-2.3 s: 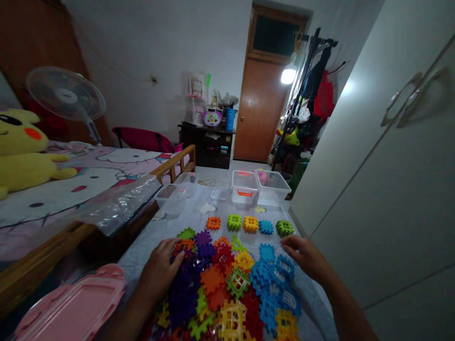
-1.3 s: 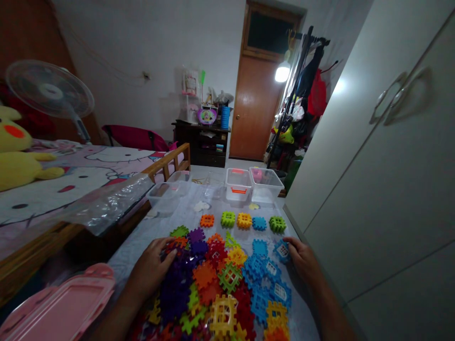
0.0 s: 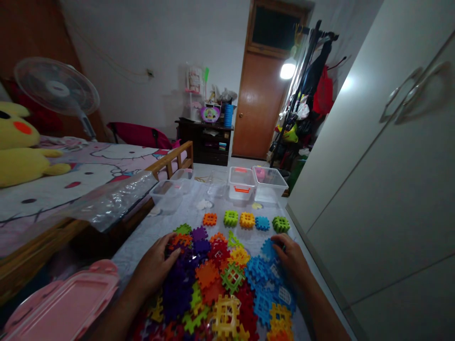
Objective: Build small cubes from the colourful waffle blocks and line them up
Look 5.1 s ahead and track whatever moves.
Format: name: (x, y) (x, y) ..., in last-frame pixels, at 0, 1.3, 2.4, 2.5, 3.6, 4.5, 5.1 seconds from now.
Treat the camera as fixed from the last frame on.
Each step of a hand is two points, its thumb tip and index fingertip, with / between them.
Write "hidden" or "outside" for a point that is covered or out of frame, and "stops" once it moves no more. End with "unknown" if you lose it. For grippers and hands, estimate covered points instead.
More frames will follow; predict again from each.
solid blue waffle tile: (269, 249) (281, 250) (260, 221) stops
blue window waffle tile: (274, 272) (274, 272) (274, 272) (274, 272) (278, 256) (276, 254) hidden
blue lattice waffle tile: (257, 270) (257, 270) (257, 270) (257, 270) (257, 270) (257, 270) (264, 260)
right hand: (274, 245)/(269, 241) (284, 261)/(278, 243) (266, 228)/(261, 218) (266, 229)/(260, 217) (281, 248)/(274, 247) (282, 253)/(276, 248) (268, 255)/(263, 256)

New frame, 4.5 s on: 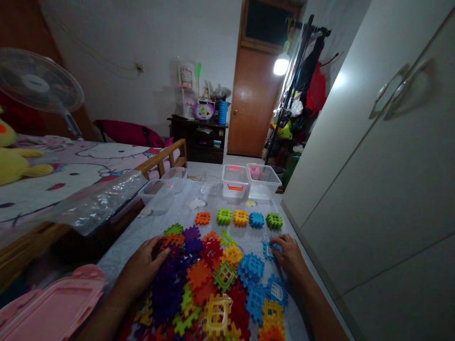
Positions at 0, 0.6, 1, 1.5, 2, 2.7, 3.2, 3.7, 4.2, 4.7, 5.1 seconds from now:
blue lattice waffle tile: (251, 267) (257, 257) (271, 250) (270, 248) (271, 250) (258, 219) stops
blue arched window tile: (277, 291) (277, 291) (277, 291) (277, 291) (277, 291) (277, 291) (277, 291) (277, 291) (274, 286) (272, 275) (268, 261)
right hand: (275, 250)/(269, 244) (260, 252)/(256, 253) (274, 237)/(269, 236) (271, 256)/(270, 238) (270, 261)/(267, 240) (262, 228)/(260, 216) (258, 223)/(255, 210) (260, 221)/(262, 202) (279, 291)/(271, 273) (275, 269)/(271, 262) (270, 267)/(265, 261)

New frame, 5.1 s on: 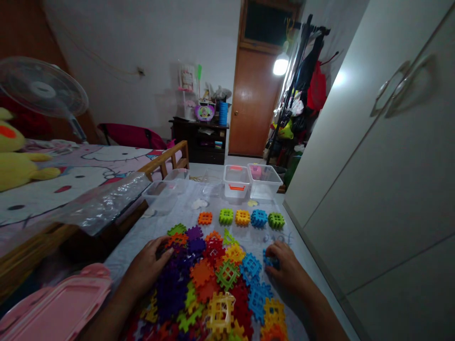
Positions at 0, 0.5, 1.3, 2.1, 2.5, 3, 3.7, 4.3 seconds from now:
blue arched window tile: (270, 260) (269, 256) (270, 250) hidden hidden hidden hidden hidden
blue lattice waffle tile: (250, 266) (250, 266) (262, 254) (259, 261) (264, 257) (278, 245) (277, 248) (259, 214)
right hand: (273, 266)/(267, 259) (265, 262)/(263, 243) (264, 254)/(265, 238) (268, 256)/(262, 252) (266, 257)/(262, 244) (278, 249)/(276, 233) (277, 256)/(274, 237) (263, 218)/(259, 201)

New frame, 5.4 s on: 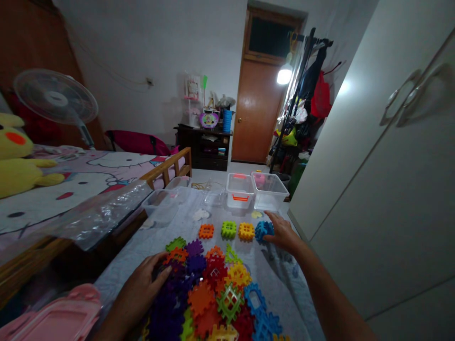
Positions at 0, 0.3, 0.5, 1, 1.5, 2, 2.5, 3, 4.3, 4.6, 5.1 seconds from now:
blue doorway waffle tile: (255, 298) (255, 298) (252, 296) (265, 278) (266, 280) (266, 280) (266, 280) (267, 283) hidden hidden hidden
blue lattice waffle tile: (267, 326) (267, 326) (267, 326) (267, 326) (263, 321) (269, 287) (277, 280) (270, 279) (265, 228) stops
right hand: (268, 236)/(264, 213) (265, 304)/(261, 288) (253, 318)/(255, 300) (275, 277)/(265, 276) (274, 324)/(262, 310) (278, 289)/(277, 285) (287, 296)/(281, 280) (278, 295)/(263, 266) (271, 232)/(264, 214) (270, 233)/(264, 214) (277, 320)/(267, 311)

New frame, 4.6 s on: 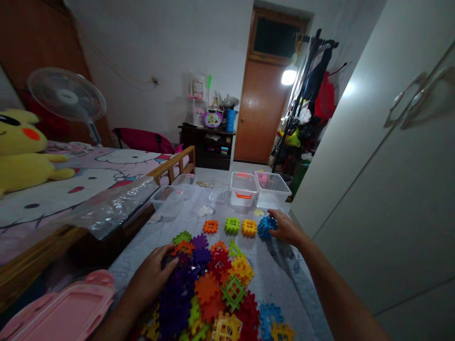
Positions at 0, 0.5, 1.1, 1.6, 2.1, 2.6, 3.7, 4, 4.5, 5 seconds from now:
blue waffle tile: (270, 317) (265, 317) (279, 265) (280, 279) (274, 277) (273, 276) (270, 224) (267, 226) stops
green lattice waffle tile: (234, 293) (234, 293) (234, 293) (234, 293) (234, 293) (234, 293) (234, 293) (234, 293) (233, 293) (252, 265)
right hand: (272, 230)/(266, 212) (278, 310)/(269, 301) (281, 268)/(277, 267) (279, 290)/(276, 265) (279, 292)/(267, 265) (272, 283)/(266, 265) (273, 225)/(270, 213) (272, 228)/(267, 215) (253, 301)/(227, 286) (256, 267)/(250, 258)

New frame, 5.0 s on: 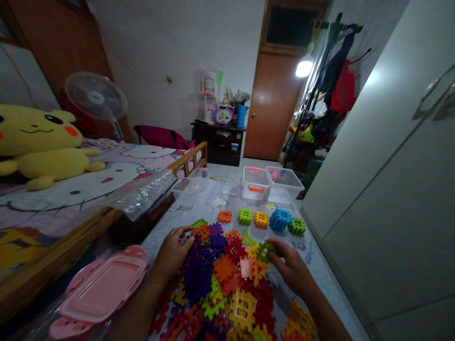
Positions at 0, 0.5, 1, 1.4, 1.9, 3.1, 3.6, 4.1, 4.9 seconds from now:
green lattice waffle tile: (265, 252) (277, 255) (281, 259) stops
green waffle tile: hidden hidden hidden hidden (193, 240) (202, 237) (205, 238) (205, 238) hidden
solid green waffle tile: (200, 224) (200, 224) (200, 224) (200, 224) (200, 224) (200, 224) (199, 222) (200, 227) (204, 237)
left hand: (193, 235)/(193, 229) (199, 240)/(199, 231) (201, 241)/(201, 229) (202, 245)/(203, 239) (195, 241)/(194, 230) (194, 232)/(198, 226) (195, 227)/(197, 222) (194, 232)/(200, 228) (207, 245)/(204, 231)
right hand: (269, 254)/(264, 246) (276, 253)/(272, 242) (239, 284)/(233, 288) (250, 280)/(250, 292) (254, 278)/(243, 276) (255, 282)/(245, 276) stops

